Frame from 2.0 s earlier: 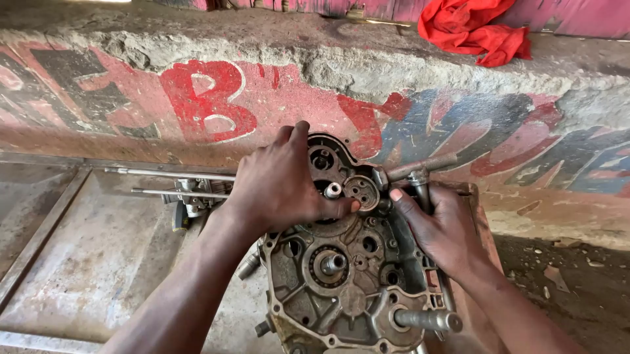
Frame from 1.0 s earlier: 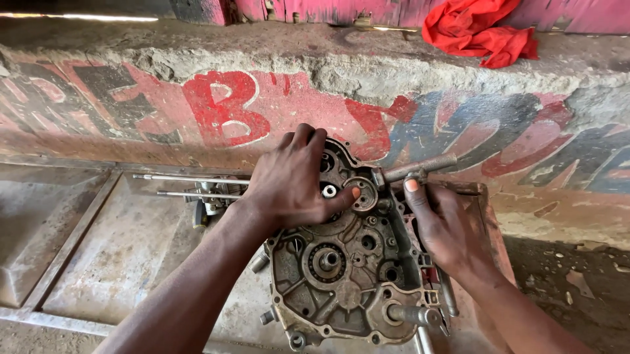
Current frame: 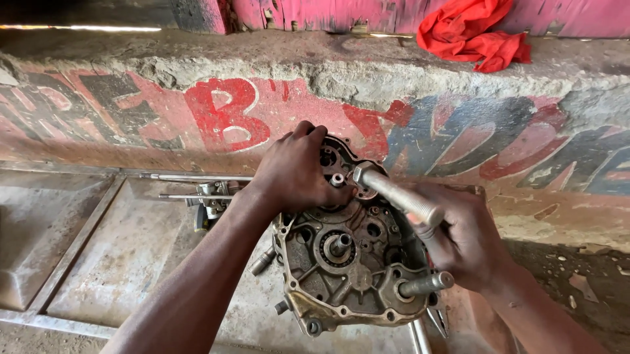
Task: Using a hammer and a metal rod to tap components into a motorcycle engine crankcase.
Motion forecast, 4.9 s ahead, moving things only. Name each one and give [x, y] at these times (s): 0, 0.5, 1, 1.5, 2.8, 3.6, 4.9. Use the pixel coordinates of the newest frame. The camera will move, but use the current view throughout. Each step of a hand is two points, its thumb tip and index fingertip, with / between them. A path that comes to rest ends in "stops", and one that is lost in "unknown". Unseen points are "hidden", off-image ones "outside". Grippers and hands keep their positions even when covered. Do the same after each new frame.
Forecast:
T-shaped hammer with a bolt head: [404, 199] [370, 208] [391, 214] [384, 201] [380, 182] [355, 198] [372, 175]
motorcycle engine crankcase: [346, 234] [347, 232] [345, 230] [336, 227] [340, 225] [327, 224] [324, 221]
left hand: [349, 197]/[323, 148] [342, 200]/[323, 152] [342, 202]/[320, 147] [335, 194]/[316, 141] [346, 187]/[321, 123] [330, 186]/[307, 123] [328, 182]/[302, 122]
right hand: [405, 205]/[400, 222] [383, 214]/[386, 218] [374, 201]/[375, 205] [377, 210]/[378, 213] [393, 193]/[369, 193] [365, 211]/[354, 201] [380, 192]/[376, 209]

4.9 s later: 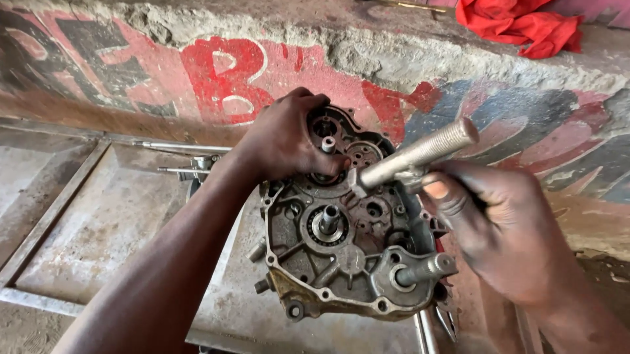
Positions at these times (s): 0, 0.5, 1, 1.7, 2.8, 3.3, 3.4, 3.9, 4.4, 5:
T-shaped hammer with a bolt head: [413, 165] [382, 196] [389, 196] [402, 186] [385, 195] [402, 182] [378, 204] [405, 175] [370, 210] [375, 209]
left hand: [350, 169]/[322, 95] [353, 172]/[324, 98] [353, 171]/[328, 96] [358, 174]/[335, 100] [344, 156]/[320, 95] [349, 167]/[325, 98] [351, 167]/[327, 96] [342, 162]/[334, 122] [346, 167]/[327, 100] [349, 171]/[337, 113]
right hand: [425, 188]/[412, 206] [399, 221]/[389, 200] [396, 215]/[397, 233] [409, 211]/[390, 194] [399, 213]/[428, 243] [416, 211]/[402, 190] [394, 229]/[384, 218] [418, 202]/[403, 180] [390, 236]/[384, 213] [389, 236]/[377, 220]

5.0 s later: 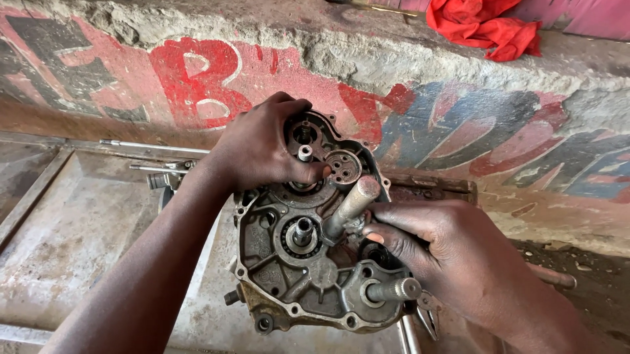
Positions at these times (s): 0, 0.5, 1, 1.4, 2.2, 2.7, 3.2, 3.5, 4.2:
T-shaped hammer with a bolt head: [352, 211] [356, 229] [368, 244] [399, 232] [355, 227] [420, 173] [402, 176] [380, 183] [376, 188]
motorcycle engine crankcase: [313, 219] [317, 230] [323, 235] [325, 236] [313, 223] [322, 234] [328, 235] [321, 234] [318, 236]
left hand: [326, 173]/[313, 115] [338, 187]/[314, 106] [343, 196]/[324, 107] [340, 192]/[325, 108] [331, 181]/[306, 101] [344, 197]/[325, 109] [189, 186]/[192, 216] [244, 188]/[246, 183] [249, 194]/[244, 179]
right hand: [367, 238]/[355, 222] [373, 253]/[363, 243] [383, 255]/[358, 243] [419, 256]/[401, 248] [373, 253]/[357, 244] [412, 205]/[404, 187] [391, 197]/[398, 154] [374, 185]/[376, 162] [368, 190]/[371, 171]

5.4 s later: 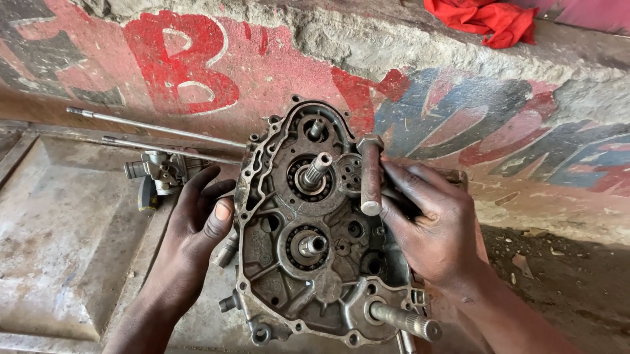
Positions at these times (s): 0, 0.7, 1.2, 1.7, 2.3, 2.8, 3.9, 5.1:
T-shaped hammer with a bolt head: [373, 177] [374, 175] [416, 186] [392, 219] [385, 221] stops
left hand: [224, 205]/[219, 168] [254, 233]/[259, 170] [254, 230]/[258, 172] [253, 228]/[247, 160] [253, 231]/[251, 160] [255, 230]/[252, 158] [253, 227]/[257, 169] [250, 227]/[265, 183]
right hand: [379, 195]/[384, 160] [373, 197]/[378, 156] [424, 199]/[407, 178] [388, 244]/[365, 229] [383, 239]/[375, 235] [380, 236]/[375, 224] [375, 235]/[369, 227] [369, 227]/[359, 220]

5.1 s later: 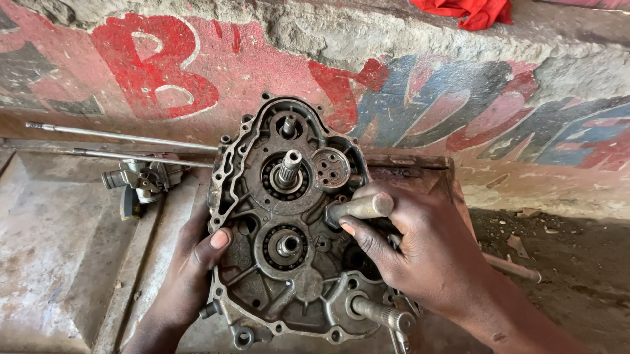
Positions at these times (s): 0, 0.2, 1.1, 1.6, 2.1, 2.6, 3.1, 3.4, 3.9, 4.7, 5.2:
T-shaped hammer with a bolt head: [361, 209] [362, 208] [366, 211] [366, 212] [368, 211] [384, 192] [415, 164] [420, 149] [404, 163] [383, 185] [387, 167]
left hand: [226, 230]/[244, 183] [226, 230]/[245, 184] [226, 230]/[243, 185] [225, 229]/[246, 184] [229, 229]/[237, 178] [180, 218]/[194, 180] [204, 209]/[217, 184] [207, 208]/[224, 182] [188, 170]/[219, 158] [219, 187]/[197, 166] [212, 223]/[182, 194]
right hand: [346, 221]/[336, 215] [346, 222]/[337, 214] [347, 223]/[336, 214] [347, 223]/[334, 210] [348, 222]/[342, 210] [373, 196]/[369, 209] [414, 154]/[415, 195] [420, 152]/[406, 129] [388, 167]/[377, 152] [365, 187]/[361, 160] [372, 181]/[367, 152]

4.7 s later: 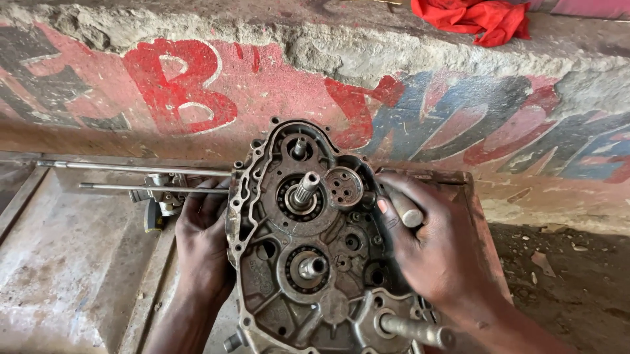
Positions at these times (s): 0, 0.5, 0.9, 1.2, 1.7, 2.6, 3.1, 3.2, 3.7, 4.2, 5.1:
T-shaped hammer with a bolt head: [401, 204] [404, 185] [403, 179] [402, 177] [398, 171] [379, 171] [362, 153] [365, 143] [377, 126] [357, 150] [358, 151]
left hand: [239, 202]/[217, 182] [231, 238]/[203, 209] [230, 255]/[200, 206] [232, 270]/[198, 198] [228, 257]/[196, 193] [228, 257]/[193, 186] [229, 255]/[196, 179] [231, 253]/[194, 173] [230, 256]/[197, 179] [230, 258]/[198, 182] [229, 258]/[201, 184]
right hand: [382, 205]/[378, 178] [388, 198]/[383, 169] [394, 194]/[385, 166] [388, 188]/[383, 169] [387, 179]/[380, 171] [382, 180]/[381, 171] [365, 158]/[366, 160] [377, 152]/[368, 151] [385, 126]/[381, 128] [363, 161]/[356, 159] [356, 154]/[342, 161]

